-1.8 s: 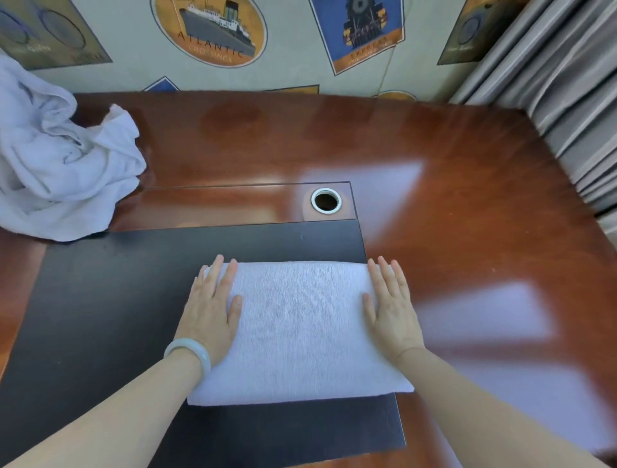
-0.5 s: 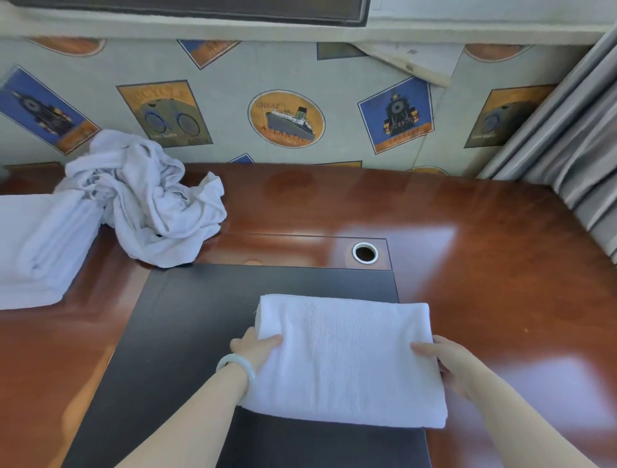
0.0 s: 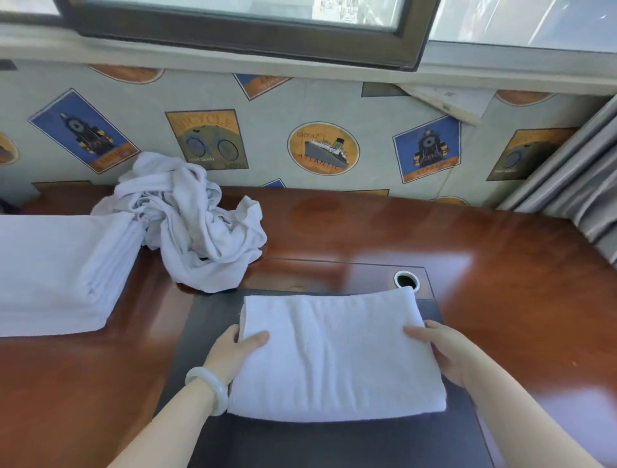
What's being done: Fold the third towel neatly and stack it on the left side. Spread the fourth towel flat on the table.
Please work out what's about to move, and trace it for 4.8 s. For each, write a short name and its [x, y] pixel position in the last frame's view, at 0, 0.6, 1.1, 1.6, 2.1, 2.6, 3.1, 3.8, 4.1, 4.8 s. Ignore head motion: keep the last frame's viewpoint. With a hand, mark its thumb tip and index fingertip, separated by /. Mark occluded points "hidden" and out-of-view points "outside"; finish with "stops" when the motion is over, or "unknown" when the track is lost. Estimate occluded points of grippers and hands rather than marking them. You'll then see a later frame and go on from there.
folded white towel: [336, 356] [83, 290] [9, 214] [43, 258] [46, 250] stops
large white towel: [205, 227] [205, 227] [205, 227] [205, 227] [205, 227] [215, 234] [264, 221] [395, 267] [395, 300] [397, 286]
left hand: [270, 335]/[260, 336] outside outside outside [36, 210]/[35, 201] [176, 219]/[169, 210] [195, 234]/[193, 233] [412, 283]/[413, 276] [359, 318]/[341, 311] [387, 327]/[390, 312]
right hand: [403, 329]/[403, 327] [128, 260]/[153, 262] [45, 172]/[64, 175] [99, 233]/[106, 239] [118, 223]/[123, 222] [195, 219]/[204, 207] [291, 177]/[285, 173] [493, 218]/[483, 212] [429, 327]/[433, 311] [370, 282]/[364, 275]

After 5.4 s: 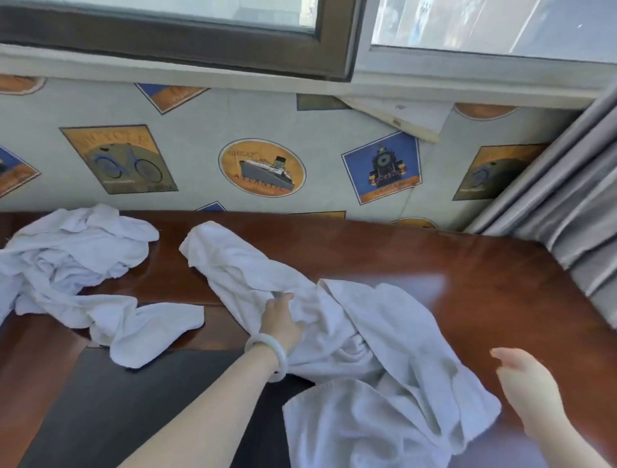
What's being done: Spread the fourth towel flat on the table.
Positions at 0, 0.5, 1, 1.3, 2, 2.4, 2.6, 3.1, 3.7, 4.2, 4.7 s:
large white towel: [357, 352] [337, 329] [365, 377] [365, 420] [309, 397] [301, 387] [311, 395] [310, 394] [306, 440] [317, 442] [304, 403]
left hand: [299, 316]/[293, 290] [263, 302]/[267, 286] [187, 327]/[213, 315] [157, 285]/[178, 282] [265, 404]/[268, 405] [194, 434]/[172, 413] [194, 406]/[192, 426] [218, 257]/[210, 237] [276, 452]/[266, 397] [213, 350]/[210, 312] [224, 422]/[214, 419]
right hand: [509, 384]/[492, 362] [373, 353]/[365, 343] [526, 340]/[502, 324] [544, 292]/[534, 279] [344, 418]/[355, 396] [362, 400]/[370, 397] [385, 341]/[368, 338] [392, 273]/[368, 244] [321, 409]/[302, 422] [363, 338]/[364, 351] [352, 461]/[336, 451]

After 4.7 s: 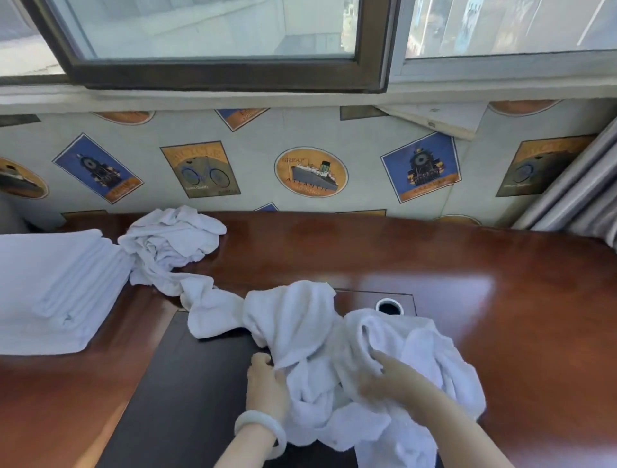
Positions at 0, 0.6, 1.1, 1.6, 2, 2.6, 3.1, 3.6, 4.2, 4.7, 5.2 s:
large white towel: [347, 362] [357, 361] [342, 366] [344, 365] [336, 352] [363, 352] [386, 396] [401, 326] [407, 287] [412, 298] [419, 311]
left hand: [283, 363]/[276, 361] [309, 285]/[317, 292] [275, 365]/[278, 338] [309, 338]/[324, 334] [275, 309]/[276, 300] [355, 284]/[365, 302] [365, 312]/[388, 310] [337, 271]/[357, 265] [367, 250]/[383, 238] [380, 226]/[374, 224] [404, 229]/[387, 240]
right hand: [389, 410]/[375, 403] [410, 330]/[405, 321] [376, 383]/[359, 368] [351, 297]/[358, 305] [353, 304]/[361, 311] [370, 291]/[364, 300] [380, 312]/[379, 267] [399, 143]/[413, 137] [476, 100]/[469, 99] [440, 121]/[436, 116] [450, 164]/[451, 145]

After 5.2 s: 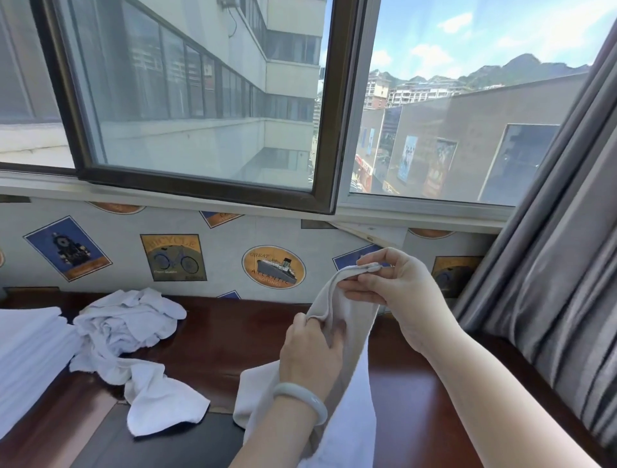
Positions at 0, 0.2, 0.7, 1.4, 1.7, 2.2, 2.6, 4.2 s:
large white towel: [345, 386] [344, 385] [328, 376] [306, 420] [303, 431] [310, 427] [331, 428] [342, 255]
left hand: [338, 321]/[326, 329] [307, 342]/[307, 348] [262, 299]/[270, 303] [249, 413]/[248, 416] [237, 467]/outside [246, 454]/outside [260, 389]/[236, 405] [226, 190]/[235, 185]
right hand: [359, 279]/[358, 268] [367, 281]/[368, 270] [441, 329]/[443, 321] [446, 439]/[451, 430] outside outside [527, 444]/[518, 430] [488, 252]/[507, 256]

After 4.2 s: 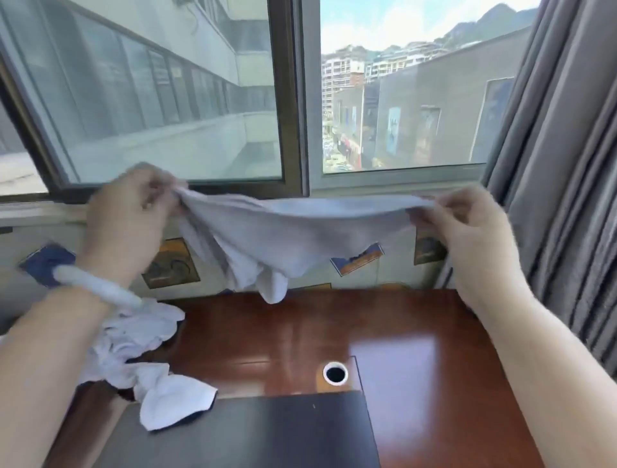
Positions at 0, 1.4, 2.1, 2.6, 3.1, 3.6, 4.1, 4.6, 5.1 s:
large white towel: [289, 232] [310, 455] [309, 456] [293, 465] [295, 460] [272, 466] [267, 467] outside outside
left hand: [172, 188]/[180, 182] outside outside outside outside outside outside outside outside
right hand: [425, 208]/[439, 208] outside outside outside outside outside outside outside outside

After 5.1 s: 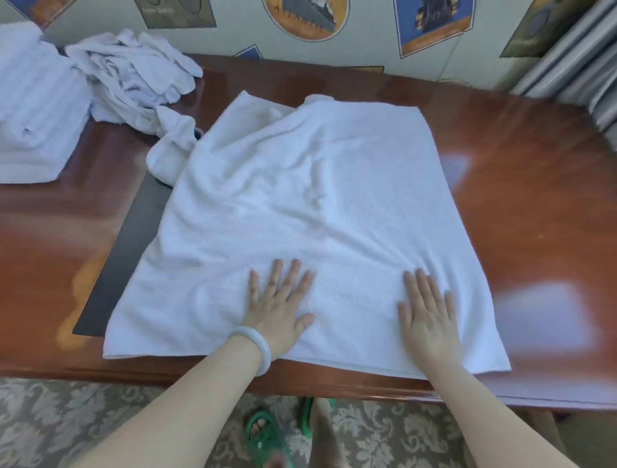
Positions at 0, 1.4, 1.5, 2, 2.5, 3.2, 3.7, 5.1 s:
large white towel: [313, 236] [333, 232] [331, 233] [339, 211] [328, 193] [313, 167] [315, 163] [312, 146]
left hand: [312, 310]/[307, 268] [174, 222]/[153, 221] [173, 219]/[154, 217] [169, 225]/[165, 233] [190, 202]/[187, 211] [189, 144]/[200, 132] [236, 110]/[234, 103] [259, 83]/[265, 70]
right hand: [406, 300]/[411, 273] [354, 270]/[357, 247] [348, 253]/[349, 245] [325, 208]/[333, 188] [303, 192]/[298, 179] [300, 127]/[290, 128] [319, 108]/[306, 109] [341, 97]/[334, 81]

